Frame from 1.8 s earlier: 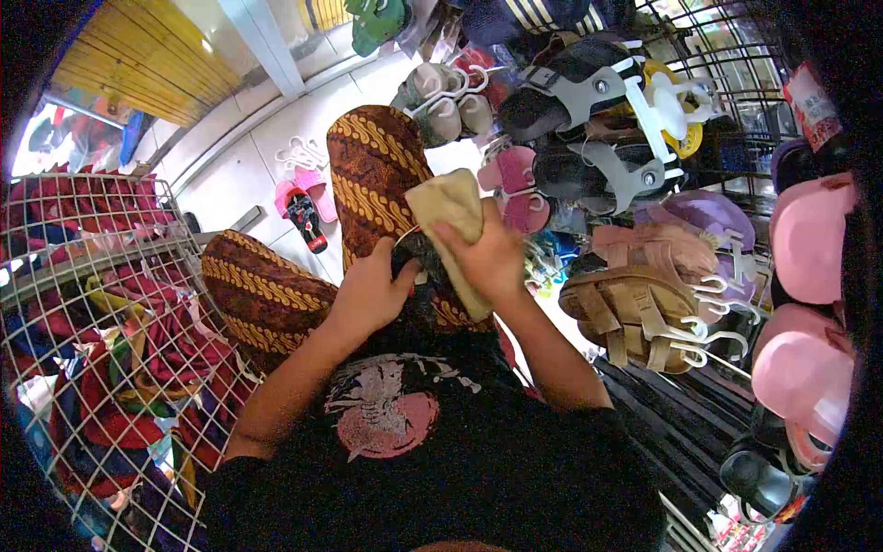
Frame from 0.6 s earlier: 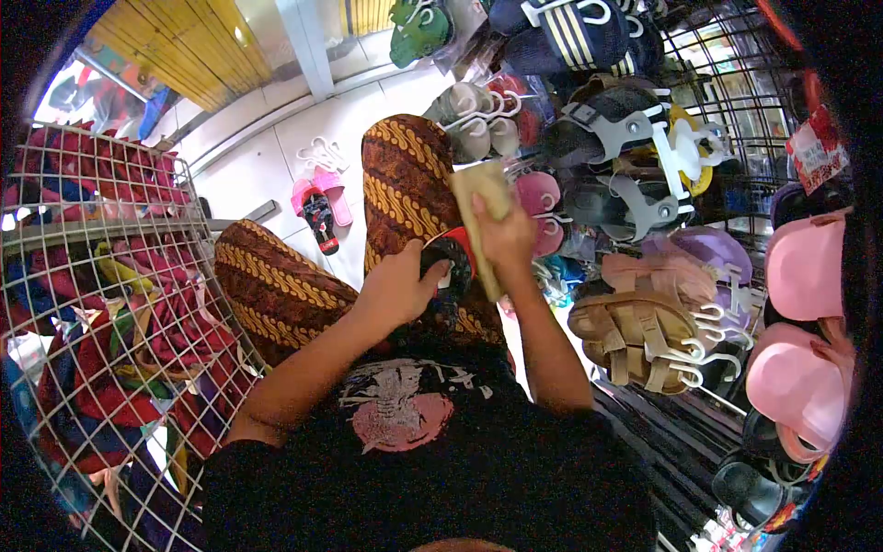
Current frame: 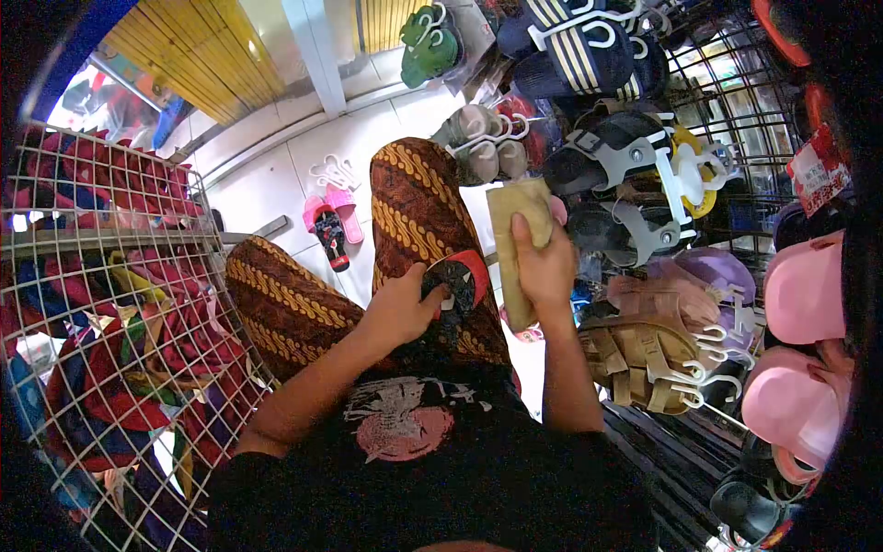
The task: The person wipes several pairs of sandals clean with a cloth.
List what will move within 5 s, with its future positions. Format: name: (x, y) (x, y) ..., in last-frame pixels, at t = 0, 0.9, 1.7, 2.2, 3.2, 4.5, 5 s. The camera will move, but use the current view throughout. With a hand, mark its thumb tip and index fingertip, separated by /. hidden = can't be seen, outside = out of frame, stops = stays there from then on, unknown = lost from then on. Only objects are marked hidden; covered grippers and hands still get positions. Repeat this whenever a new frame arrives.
folded beige cloth: (516, 232) (469, 254) (371, 116) (312, 171) (333, 161) (295, 206) (307, 176)
red and black flip-flop with white sole: (454, 290) (449, 299) (315, 236) (308, 230) (336, 211) (306, 229) (306, 231)
left hand: (443, 288)/(421, 279) (440, 292)/(418, 284) (285, 200)/(310, 191) (295, 196)/(314, 202) (323, 198)/(310, 178) (261, 206)/(296, 185) (262, 193)/(297, 173)
right hand: (510, 217)/(526, 221) (464, 255)/(498, 248) (363, 90)/(359, 97) (308, 191)/(305, 150) (316, 174)/(326, 170) (299, 216)/(284, 190) (302, 190)/(298, 156)

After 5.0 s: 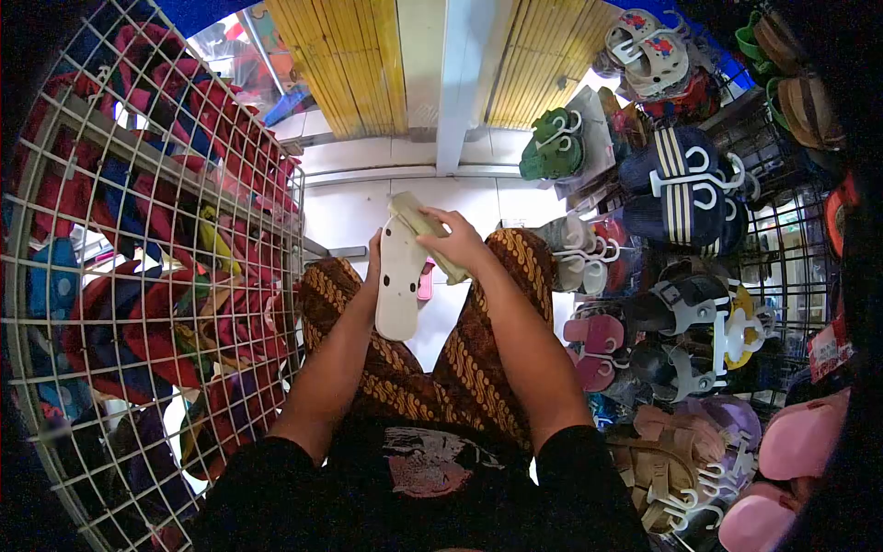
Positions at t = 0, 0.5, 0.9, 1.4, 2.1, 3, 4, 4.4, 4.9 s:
folded beige cloth: (424, 232) (402, 253) (415, 246) (411, 255) (414, 251) (402, 228) (505, 390) (490, 412) (497, 440)
red and black flip-flop with white sole: (399, 277) (399, 280) (396, 281) (395, 293) (412, 284) (380, 287) (483, 371) (481, 372) (490, 372)
left hand: (372, 226)/(409, 222) (371, 229)/(416, 232) (375, 229)/(420, 234) (376, 227)/(421, 228) (376, 228)/(411, 230) (383, 229)/(409, 222) (470, 345)/(497, 315) (470, 330)/(507, 328) (484, 325)/(514, 325)
right hand: (416, 243)/(421, 209) (411, 272)/(398, 234) (420, 265)/(410, 227) (421, 279)/(404, 240) (416, 275)/(407, 229) (422, 267)/(405, 222) (518, 439)/(530, 382) (528, 415)/(519, 378) (505, 436)/(504, 416)

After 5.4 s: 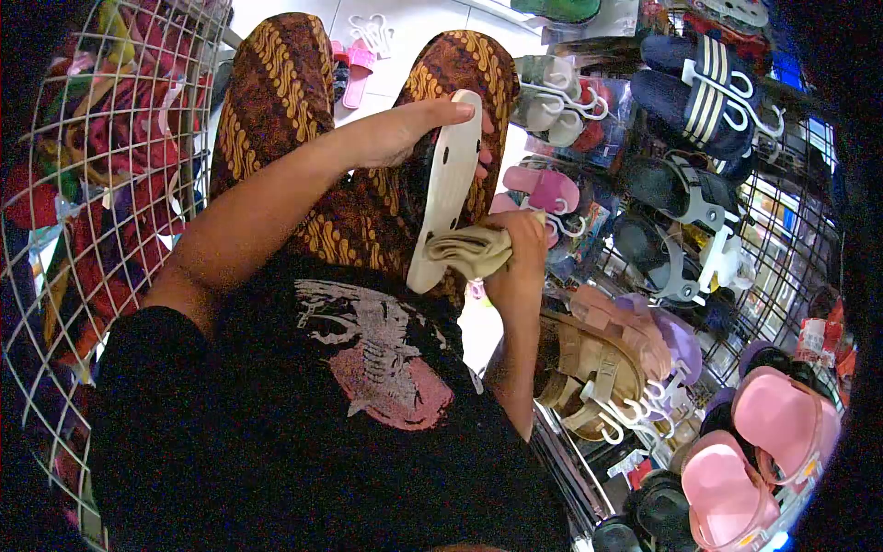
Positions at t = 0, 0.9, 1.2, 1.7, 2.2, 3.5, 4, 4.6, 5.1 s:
folded beige cloth: (472, 250) (469, 251) (457, 262) (465, 250) (542, 208) (438, 130) (436, 113) (466, 90) (441, 95)
red and black flip-flop with white sole: (447, 190) (445, 186) (443, 182) (443, 181) (445, 125) (412, 188) (413, 179) (421, 175) (411, 173)
left hand: (471, 104)/(488, 136) (467, 97)/(485, 130) (463, 91)/(481, 134) (460, 101)/(485, 133) (414, 62)/(454, 56) (434, 51)/(481, 102) (445, 64)/(483, 85) (442, 72)/(464, 93) (427, 76)/(461, 93)
right hand: (476, 247)/(487, 225) (462, 249)/(480, 234) (449, 259)/(474, 237) (459, 248)/(480, 236) (523, 229)/(543, 213) (443, 164)/(491, 107) (432, 149)/(475, 105) (464, 118)/(505, 87) (449, 130)/(475, 91)

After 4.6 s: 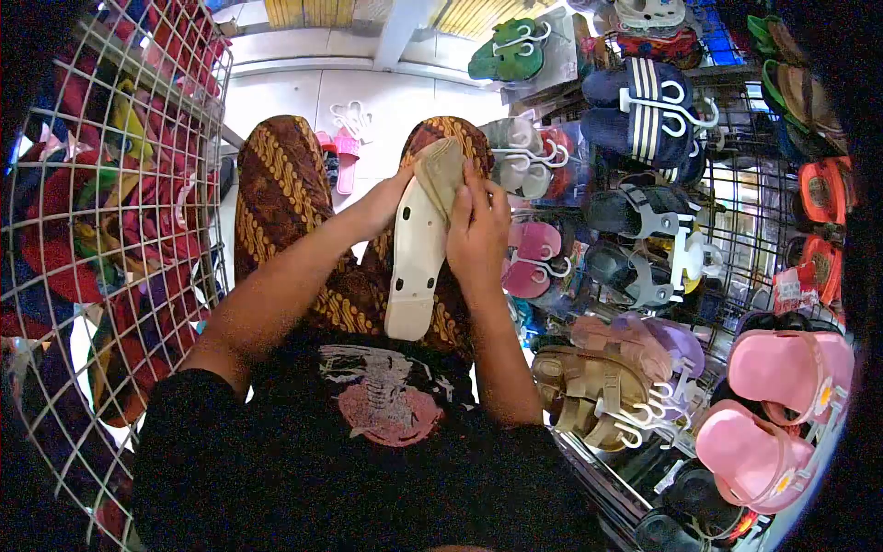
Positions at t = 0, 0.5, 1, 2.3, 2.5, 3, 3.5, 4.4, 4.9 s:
folded beige cloth: (441, 175) (423, 185) (427, 199) (457, 182) (429, 222) (420, 235) (427, 244) (537, 235) (543, 278)
red and black flip-flop with white sole: (418, 251) (409, 251) (409, 257) (417, 251) (410, 255) (411, 263) (414, 267) (456, 274) (472, 310)
left hand: (420, 163)/(441, 175) (409, 167)/(439, 175) (412, 169)/(431, 172) (420, 163)/(441, 181) (415, 157)/(437, 178) (414, 164)/(438, 183) (421, 166)/(442, 189) (467, 299)/(464, 217) (474, 349)/(485, 272)
right hand: (443, 199)/(471, 165) (434, 212)/(448, 176) (425, 226)/(454, 186) (447, 196)/(486, 168) (414, 254)/(468, 200) (418, 267)/(447, 216) (422, 276)/(444, 226) (528, 245)/(555, 211) (537, 317)/(574, 250)

